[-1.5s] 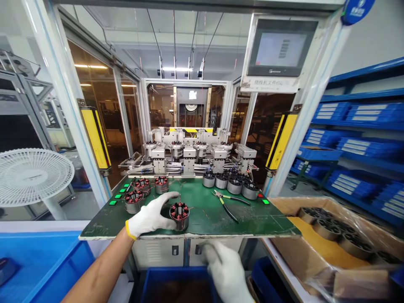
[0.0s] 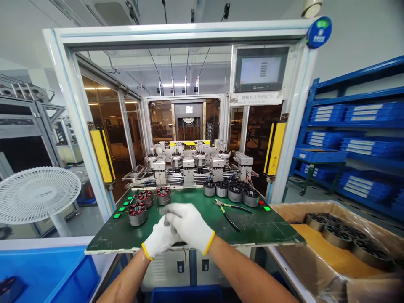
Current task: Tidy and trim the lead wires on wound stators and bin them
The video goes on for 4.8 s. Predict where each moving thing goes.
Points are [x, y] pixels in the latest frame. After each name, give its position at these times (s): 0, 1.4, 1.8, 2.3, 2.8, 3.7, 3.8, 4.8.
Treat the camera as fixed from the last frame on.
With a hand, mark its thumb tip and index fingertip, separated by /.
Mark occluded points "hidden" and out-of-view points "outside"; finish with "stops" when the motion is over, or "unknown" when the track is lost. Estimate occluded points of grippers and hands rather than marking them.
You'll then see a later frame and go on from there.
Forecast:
left hand: [180, 230]/[184, 223] [183, 237]/[187, 214] [179, 231]/[187, 216] [181, 233]/[190, 233] [178, 232]/[188, 228] [178, 255]/[188, 252] [176, 255]/[188, 251] [179, 232]/[184, 228]
right hand: [168, 220]/[161, 217] [187, 210]/[182, 211] [191, 213]/[187, 208] [187, 243]/[189, 251] [191, 226]/[182, 214] [193, 227]/[192, 223] [193, 227]/[191, 222] [188, 252]/[189, 249]

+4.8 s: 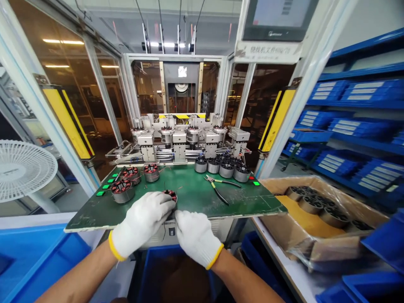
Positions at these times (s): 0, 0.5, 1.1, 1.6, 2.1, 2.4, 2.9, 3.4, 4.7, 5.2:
left hand: [168, 209]/[174, 204] [164, 218]/[171, 210] [174, 205]/[177, 203] [176, 205]/[176, 203] [172, 211]/[173, 195] [173, 207]/[172, 199] [171, 211]/[173, 187] [174, 208]/[174, 188] [171, 214]/[175, 191] [163, 221]/[176, 196]
right hand: [179, 225]/[179, 223] [180, 206]/[177, 195] [180, 223]/[182, 220] [182, 215]/[185, 219] [183, 199]/[182, 193] [189, 210]/[187, 211] [164, 254]/[156, 237] [183, 204]/[183, 206] [185, 214]/[181, 213] [170, 220]/[174, 231]

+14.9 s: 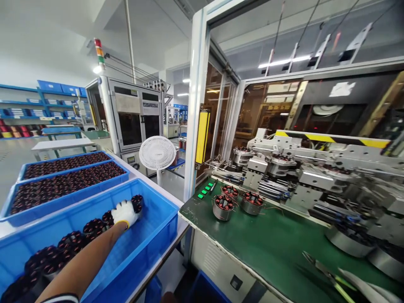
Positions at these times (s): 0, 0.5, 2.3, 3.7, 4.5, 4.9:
wound stator with red copper coils: [223, 207] [223, 207] [278, 255] [271, 257] [279, 258] [274, 258]
green-handled cutting pliers: hidden [333, 282] outside stops
left hand: [140, 211]/[131, 205] [154, 193]/[143, 187] [296, 281]/[281, 257] [298, 267]/[291, 259] [304, 266]/[305, 266] [298, 269]/[297, 257]

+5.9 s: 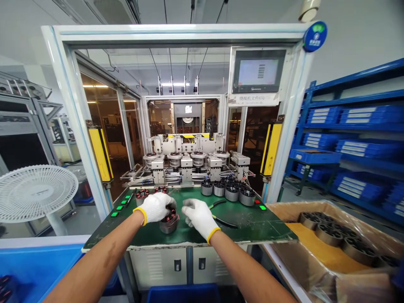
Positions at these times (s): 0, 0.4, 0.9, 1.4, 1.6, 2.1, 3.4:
left hand: [168, 212]/[175, 209] [167, 212]/[171, 209] [167, 212]/[167, 212] [167, 213]/[166, 213] [168, 209]/[165, 211] [149, 206]/[147, 211] [173, 235]/[179, 214]
right hand: [182, 209]/[182, 204] [187, 211]/[187, 211] [194, 197]/[195, 192] [201, 219]/[196, 218] [198, 219]/[196, 218] [189, 220]/[185, 215] [188, 211]/[182, 211]

